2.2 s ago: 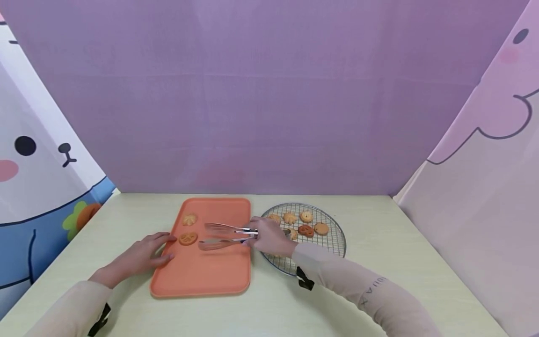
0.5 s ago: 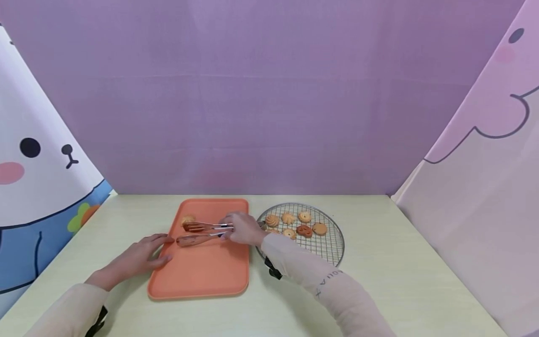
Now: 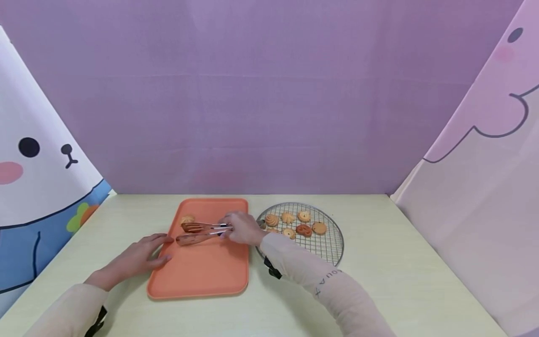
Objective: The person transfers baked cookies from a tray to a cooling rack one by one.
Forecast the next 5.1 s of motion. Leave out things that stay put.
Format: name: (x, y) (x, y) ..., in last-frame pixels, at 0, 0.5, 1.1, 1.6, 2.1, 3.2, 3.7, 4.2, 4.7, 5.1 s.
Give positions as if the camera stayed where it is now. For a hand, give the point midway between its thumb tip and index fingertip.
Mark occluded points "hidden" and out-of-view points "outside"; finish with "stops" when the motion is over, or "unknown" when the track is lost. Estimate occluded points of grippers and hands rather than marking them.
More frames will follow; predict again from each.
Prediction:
metal tongs: (213, 231) (212, 231) (212, 230) (213, 230) (218, 228) (246, 230) (261, 228) (280, 227) (300, 229) (314, 234)
round brown chocolate chip cookie: (187, 236) (187, 235) (188, 234) (189, 233) (193, 230) (220, 232) (235, 230) (252, 228) (271, 226) (284, 231)
right hand: (217, 232) (215, 232) (216, 232) (217, 231) (222, 229) (250, 231) (264, 229) (282, 228) (303, 229) (315, 236)

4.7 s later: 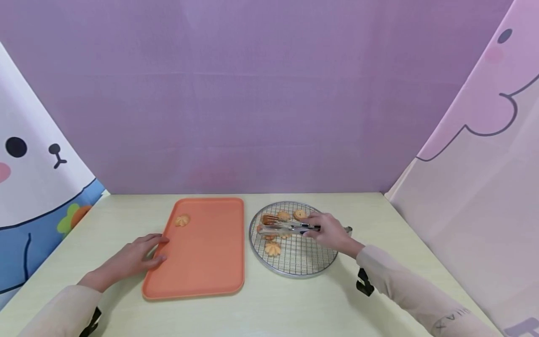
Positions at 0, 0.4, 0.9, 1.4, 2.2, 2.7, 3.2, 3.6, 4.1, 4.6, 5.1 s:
metal tongs: (296, 228) (311, 233) (321, 240) (323, 243) (325, 240) (318, 238) (320, 239) (323, 240) (314, 234) (298, 231) (278, 225)
round brown chocolate chip cookie: (268, 226) (280, 230) (290, 238) (290, 241) (288, 245) stops
right hand: (299, 228) (311, 234) (324, 242) (326, 246) (326, 242) (319, 240) (321, 241) (324, 242) (315, 237) (298, 233) (279, 228)

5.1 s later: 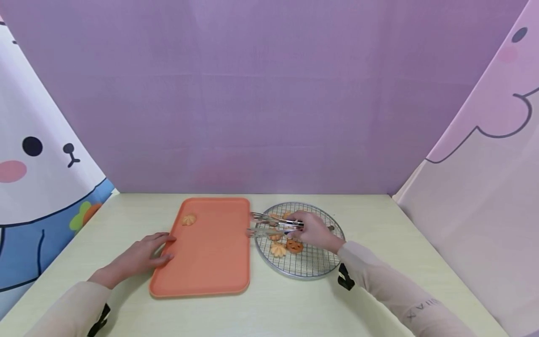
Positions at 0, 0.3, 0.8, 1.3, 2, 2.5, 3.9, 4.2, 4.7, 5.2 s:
metal tongs: (283, 226) (268, 223) (249, 220) (232, 218) (218, 213) (214, 215) (212, 215) (211, 215) (215, 214) (223, 215)
golden swirl butter cookie: (189, 220) (189, 220) (189, 220) (189, 220) (189, 220) (189, 220) (194, 214) (195, 214) (198, 213) (205, 214)
right hand: (284, 228) (270, 224) (252, 222) (235, 220) (221, 216) (217, 218) (214, 217) (214, 215) (217, 215) (225, 218)

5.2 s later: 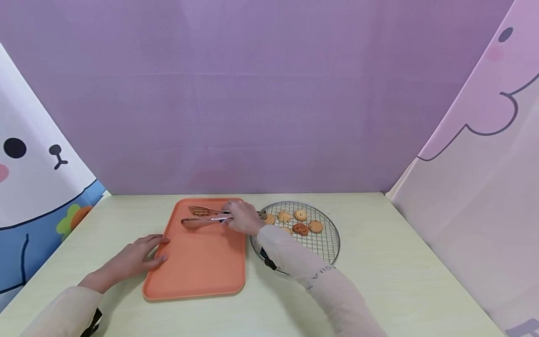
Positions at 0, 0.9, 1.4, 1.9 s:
metal tongs: (216, 216) (242, 219) (257, 220) (279, 224)
golden swirl butter cookie: (198, 215) (221, 219) (235, 220) (255, 223)
right hand: (219, 219) (244, 222) (259, 223) (281, 226)

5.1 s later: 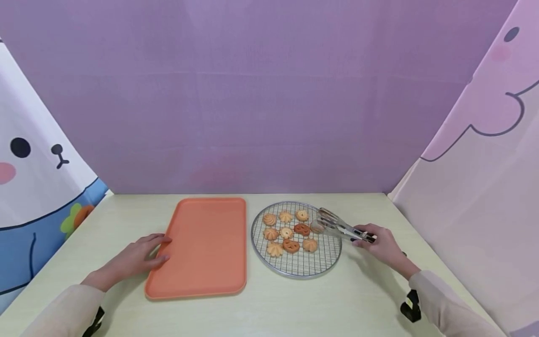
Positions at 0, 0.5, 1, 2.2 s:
metal tongs: (352, 232) (363, 222) (369, 223) (369, 229)
right hand: (352, 237) (366, 227) (371, 229) (371, 236)

